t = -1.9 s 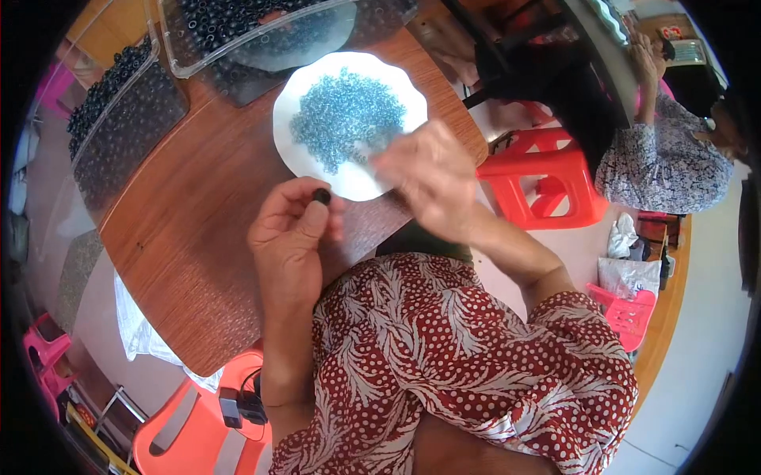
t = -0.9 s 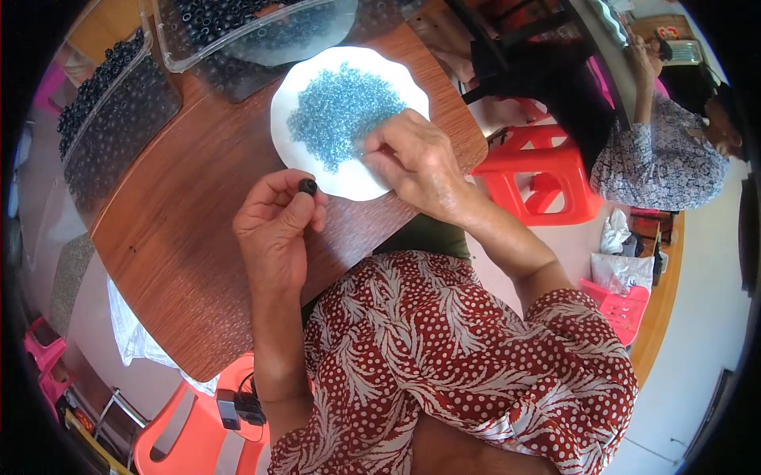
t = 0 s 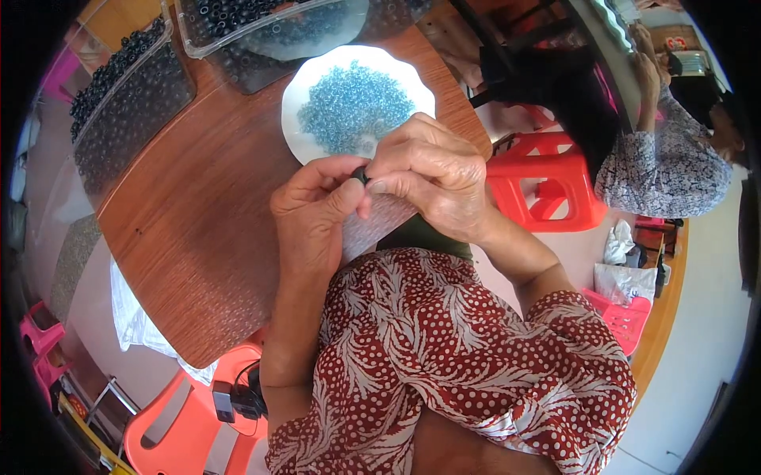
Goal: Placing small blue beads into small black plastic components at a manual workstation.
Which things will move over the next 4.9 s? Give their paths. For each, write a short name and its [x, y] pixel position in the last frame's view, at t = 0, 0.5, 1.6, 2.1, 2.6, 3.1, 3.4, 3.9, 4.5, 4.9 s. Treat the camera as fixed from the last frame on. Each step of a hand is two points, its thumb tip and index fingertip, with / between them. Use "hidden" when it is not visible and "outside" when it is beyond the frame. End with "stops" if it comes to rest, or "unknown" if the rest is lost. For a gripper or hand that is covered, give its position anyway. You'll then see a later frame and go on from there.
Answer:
black plastic shell: [360, 175] [357, 170] [325, 181] [328, 184] [325, 177] [326, 169] [341, 157] [352, 178] [365, 176] [369, 179]
small blue bead: hidden hidden [329, 182] [332, 185] [329, 178] [338, 165] [344, 157] [354, 178] [366, 176] hidden
small black plastic cap: hidden hidden hidden hidden hidden hidden [380, 80] [375, 165] [381, 172] [381, 180]
left hand: [359, 182]/[358, 162] [356, 174]/[356, 158] [321, 181]/[329, 175] [324, 186]/[331, 177] [326, 179]/[333, 171] [324, 175]/[325, 157] [332, 165]/[338, 147] [345, 184]/[351, 168] [359, 182]/[363, 166] [368, 184]/[368, 166]
right hand: [377, 184]/[379, 168] [371, 169]/[373, 157] [294, 1]/[289, 0] [286, 3]/[281, 6] [284, 6]/outside outside [384, 91]/[371, 73] [383, 164]/[370, 153] [392, 177]/[388, 161] [391, 182]/[386, 168]

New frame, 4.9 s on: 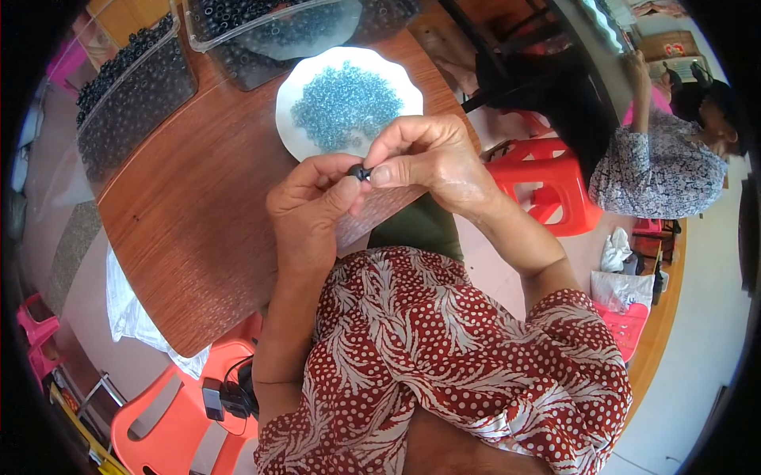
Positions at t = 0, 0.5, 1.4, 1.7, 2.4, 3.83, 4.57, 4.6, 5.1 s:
black plastic shell: [357, 172] [360, 173] [356, 174] [349, 169] [342, 159] [348, 173] [252, 183] [227, 176] [75, 66]
small black plastic cap: [367, 172] [369, 173] [360, 171] [357, 171] [354, 155] hidden hidden hidden hidden
left hand: [356, 177]/[356, 160] [361, 178]/[359, 162] [354, 178]/[357, 162] [346, 172]/[349, 159] [335, 162]/[343, 148] [346, 177]/[347, 159] [263, 178]/[266, 159] [229, 177]/[230, 155] unknown
right hand: [377, 174]/[372, 160] [377, 169]/[379, 165] [366, 172]/[362, 159] [362, 173]/[349, 149] [364, 160]/[359, 147] [358, 178]/[340, 160] [381, 128]/[373, 114] [390, 119]/[383, 106] [378, 147]/[368, 138]

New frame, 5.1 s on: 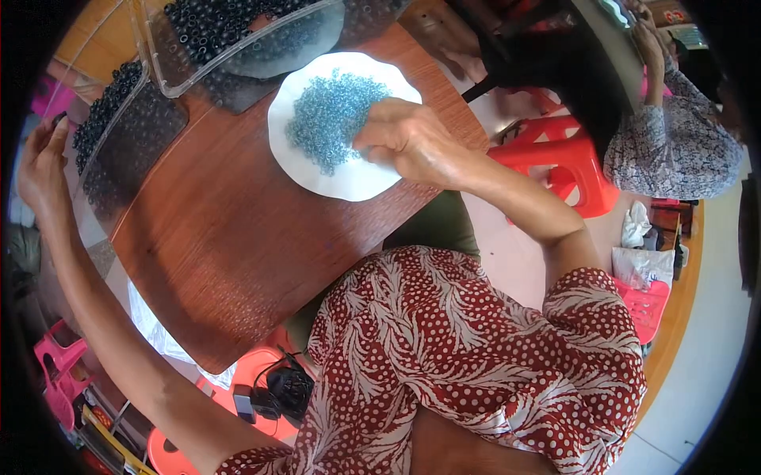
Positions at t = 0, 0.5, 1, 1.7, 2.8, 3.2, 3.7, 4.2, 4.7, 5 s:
small blue bead: hidden hidden [351, 146] [330, 151] [333, 163] [306, 153] [275, 133] [305, 152] hidden hidden
black plastic shell: hidden hidden hidden hidden hidden [263, 47] [298, 152] [319, 170] [328, 165] [320, 161]
left hand: [60, 124]/[51, 121] [75, 140]/[59, 122] [335, 162]/[336, 140] [325, 164]/[323, 154] [324, 162]/[335, 159] [294, 152]/[307, 151] [261, 139]/[279, 131] [296, 156]/[314, 154] [306, 156]/[320, 154] [299, 154]/[314, 148]
right hand: [375, 152]/[363, 145] [369, 147]/[368, 142] [361, 147]/[366, 145] [337, 134]/[344, 139] [276, 22]/[266, 25] [284, 45]/[270, 29] [317, 163]/[301, 141] [334, 155]/[315, 142] [324, 149]/[318, 147] [329, 138]/[327, 137]

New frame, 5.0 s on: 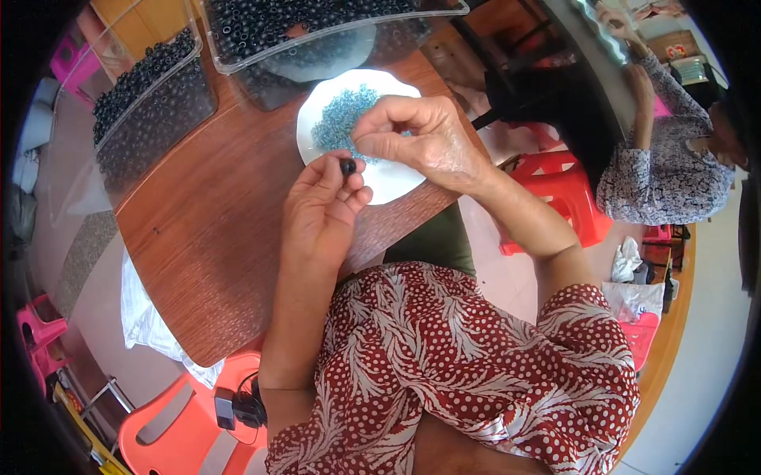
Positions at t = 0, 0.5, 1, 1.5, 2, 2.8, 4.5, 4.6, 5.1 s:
small blue bead: hidden hidden [353, 171] [352, 163] [327, 157] [332, 188] [307, 151] [306, 151] [318, 169]
black plastic shell: [347, 166] [349, 171] [352, 171] [351, 163] [327, 158] [329, 187] [306, 152] [305, 152] [315, 170]
left hand: [330, 157]/[342, 155] [333, 158]/[345, 152] [332, 158]/[346, 155] [332, 157]/[355, 158] [313, 155]/[335, 153] [327, 190]/[335, 178] [294, 156]/[308, 145] [293, 156]/[307, 145] [305, 171]/[318, 162]
right hand: [363, 145]/[361, 144] [363, 172]/[359, 162] [361, 182]/[353, 156] [364, 169]/[358, 152] [365, 159]/[349, 126] [345, 44]/[339, 41] [391, 164]/[385, 159] [391, 163]/[382, 158] outside

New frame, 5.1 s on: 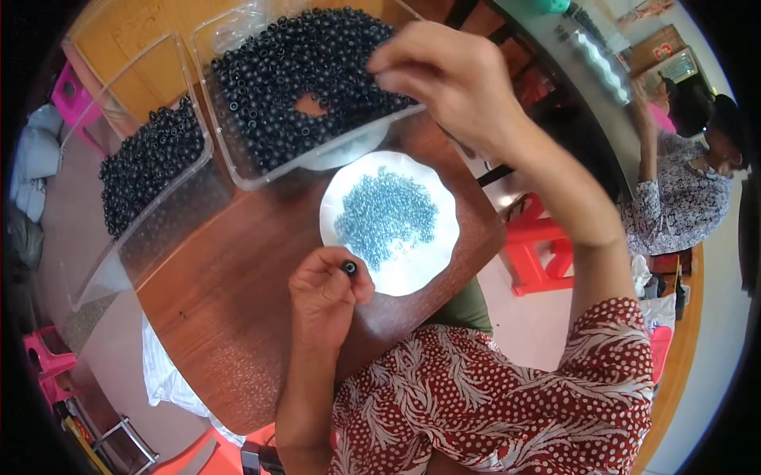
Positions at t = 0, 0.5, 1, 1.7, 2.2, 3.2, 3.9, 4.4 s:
small blue bead: [351, 267] [358, 264] [352, 262] [366, 261] [405, 277] hidden hidden hidden
black plastic shell: [348, 268] [354, 265] [349, 262] [364, 261] [402, 276] [415, 288] [419, 299] [414, 300]
small black plastic cap: hidden hidden hidden [397, 267] [418, 281] [426, 292] hidden hidden
left hand: [339, 272]/[350, 259] [350, 267]/[358, 259] [346, 264]/[353, 256] [357, 266]/[361, 252] [393, 281]/[398, 266] [413, 292]/[414, 277] [415, 298]/[420, 291] [412, 298]/[415, 289]
right hand: [390, 83]/[383, 71] [322, 86]/[318, 87] [319, 105]/[314, 100] [408, 275]/[404, 260] [428, 284]/[424, 271] [432, 297]/[435, 282] [429, 306]/[414, 291] [423, 311]/[413, 298]

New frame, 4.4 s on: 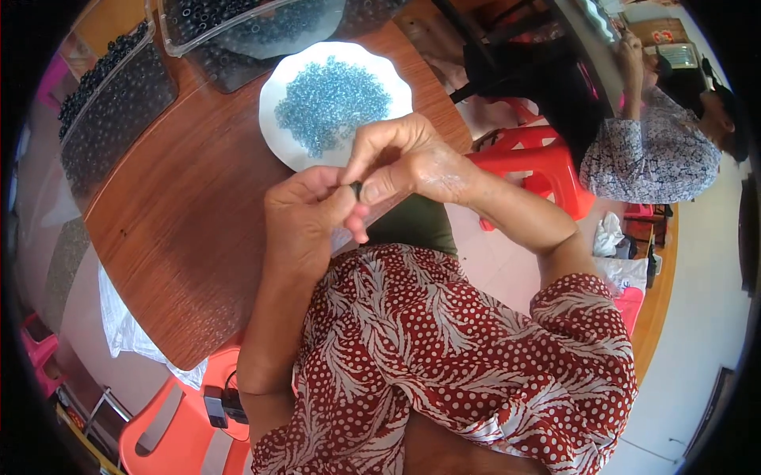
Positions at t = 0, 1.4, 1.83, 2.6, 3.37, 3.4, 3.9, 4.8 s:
black plastic shell: [356, 190] [120, 122] hidden hidden hidden hidden hidden hidden
black plastic shell: hidden hidden hidden hidden [292, 9] [297, 29] [327, 136] [296, 181]
left hand: [354, 189]/[359, 181] [119, 125]/[114, 108] unknown
right hand: [366, 203]/[353, 185] [371, 117]/[359, 109] [365, 96]/[357, 88] [273, 4]/[272, 3] [308, 11]/[296, 0] [313, 27]/[301, 13] [339, 146]/[327, 121] [376, 145]/[370, 138]

